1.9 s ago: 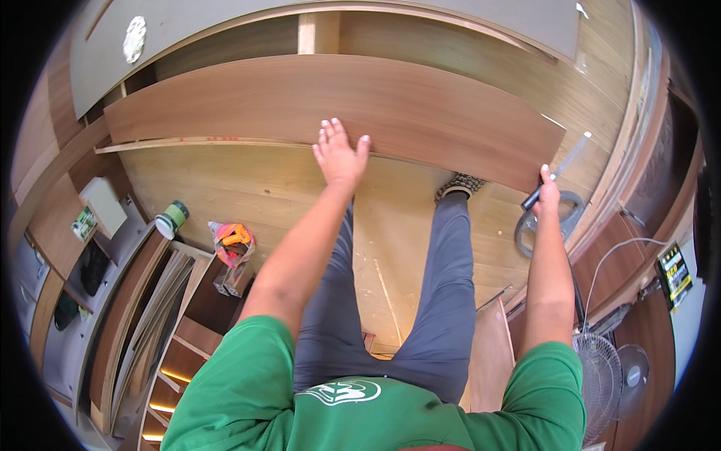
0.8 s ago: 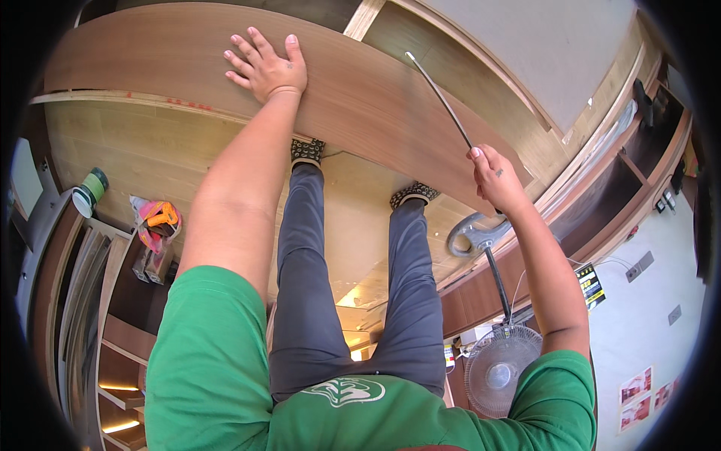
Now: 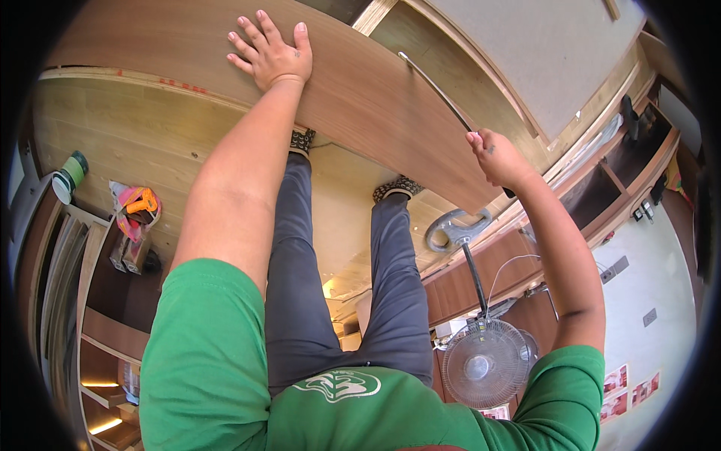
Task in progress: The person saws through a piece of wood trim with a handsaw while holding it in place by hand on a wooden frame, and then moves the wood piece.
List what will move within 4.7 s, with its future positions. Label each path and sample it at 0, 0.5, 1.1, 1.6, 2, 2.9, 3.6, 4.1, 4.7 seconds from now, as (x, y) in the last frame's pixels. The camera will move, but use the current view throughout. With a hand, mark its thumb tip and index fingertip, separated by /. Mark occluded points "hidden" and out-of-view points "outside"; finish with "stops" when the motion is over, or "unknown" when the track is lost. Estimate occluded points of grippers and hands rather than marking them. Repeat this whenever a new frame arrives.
long thin saw blade with black handle: (456, 115) (452, 107) (448, 108) (475, 131) (461, 117) (474, 124) (476, 126) (488, 140) (483, 136)
brown wood-grain laminated board: (304, 74) (302, 72) (300, 70) (307, 69) (302, 72) (320, 79) hidden hidden hidden
right hand: (467, 129)/(479, 151) (460, 119)/(470, 139) (450, 111)/(462, 127) (481, 144)/(492, 152) (465, 128)/(476, 136) (483, 136)/(493, 142) (485, 140)/(494, 145) (493, 151)/(501, 156) (494, 154)/(498, 162)

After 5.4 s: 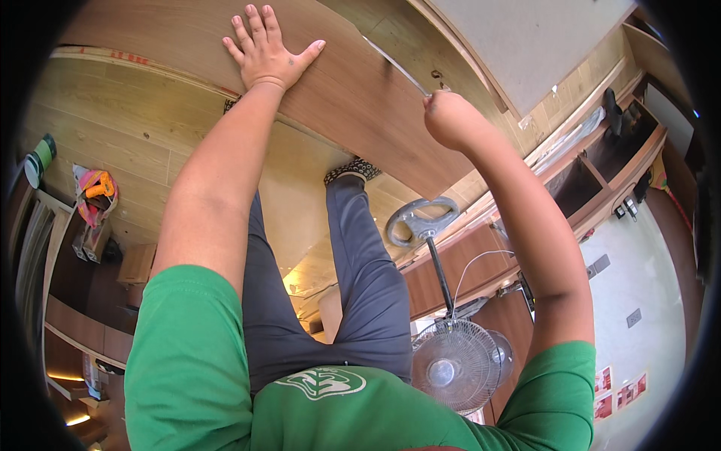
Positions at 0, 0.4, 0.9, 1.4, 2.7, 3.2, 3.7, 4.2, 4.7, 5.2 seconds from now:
long thin saw blade with black handle: (417, 86) (426, 89) (440, 115) (454, 131) (471, 158) (473, 165) (475, 163) (481, 167) stops
right hand: (426, 102)/(434, 117) (435, 110)/(439, 121) (451, 131)/(457, 145) (462, 148)/(470, 160) (479, 175)/(484, 184) (482, 183)/(487, 193) (481, 179)/(487, 189) (484, 178)/(490, 187) (483, 178)/(487, 187) (489, 189)/(486, 184)

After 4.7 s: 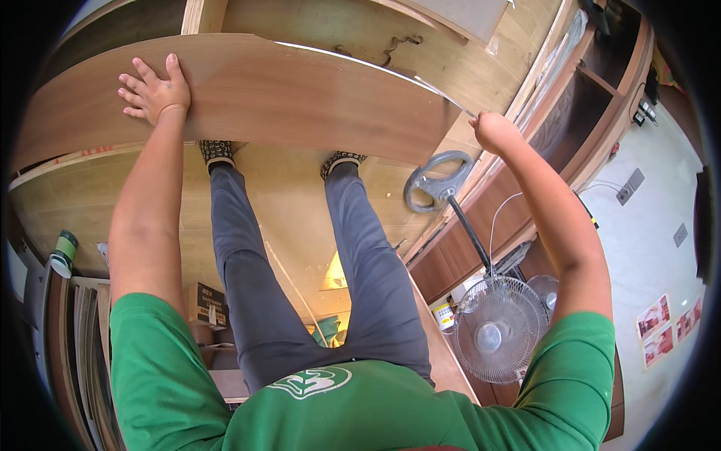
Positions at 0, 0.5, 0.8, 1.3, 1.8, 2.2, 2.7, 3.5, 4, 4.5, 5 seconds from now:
long thin saw blade with black handle: (462, 108) (461, 112) (449, 107) (460, 106) (461, 106) (352, 70) (357, 77) (271, 51) (268, 47) (241, 33) (176, 44)
brown wood-grain laminated board: hidden hidden hidden hidden hidden hidden (180, 93) (160, 95) (164, 95) (163, 90) hidden
right hand: (471, 120)/(481, 128) (480, 130)/(477, 126) (472, 130)/(466, 123) (471, 117)/(468, 114) (475, 120)/(471, 119) (371, 87)/(375, 84) (362, 112)/(382, 114) (280, 67)/(286, 53) (271, 59)/(295, 60) (245, 54)/(266, 54) (176, 57)/(203, 48)

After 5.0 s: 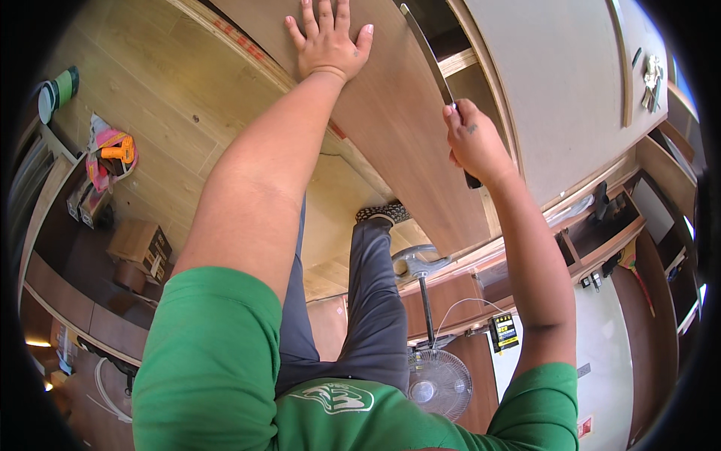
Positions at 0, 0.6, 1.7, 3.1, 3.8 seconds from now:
long thin saw blade with black handle: (444, 88) (485, 150) (470, 148) (472, 164) (473, 163)
brown wood-grain laminated board: hidden hidden (363, 70) (364, 91) hidden
right hand: (443, 104)/(450, 114) (469, 171)/(474, 170) (455, 164)/(456, 155) (476, 180)/(477, 202) (474, 171)/(477, 192)

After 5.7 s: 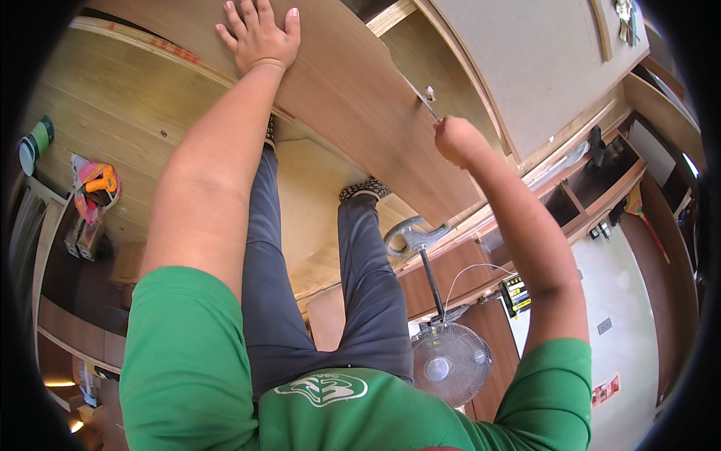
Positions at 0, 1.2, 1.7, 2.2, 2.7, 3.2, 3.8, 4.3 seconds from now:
long thin saw blade with black handle: (434, 114) (426, 112) (438, 129) (423, 150) (395, 131) (395, 131) hidden hidden
brown wood-grain laminated board: hidden hidden (298, 63) (295, 56) (375, 157) (375, 157) hidden hidden
right hand: (434, 128)/(442, 142) (429, 128)/(436, 146) (440, 144)/(448, 156) (419, 173)/(428, 175) (408, 234)/(413, 227) (296, 327)/(289, 320) (272, 377)/(270, 360) (282, 376)/(282, 366)

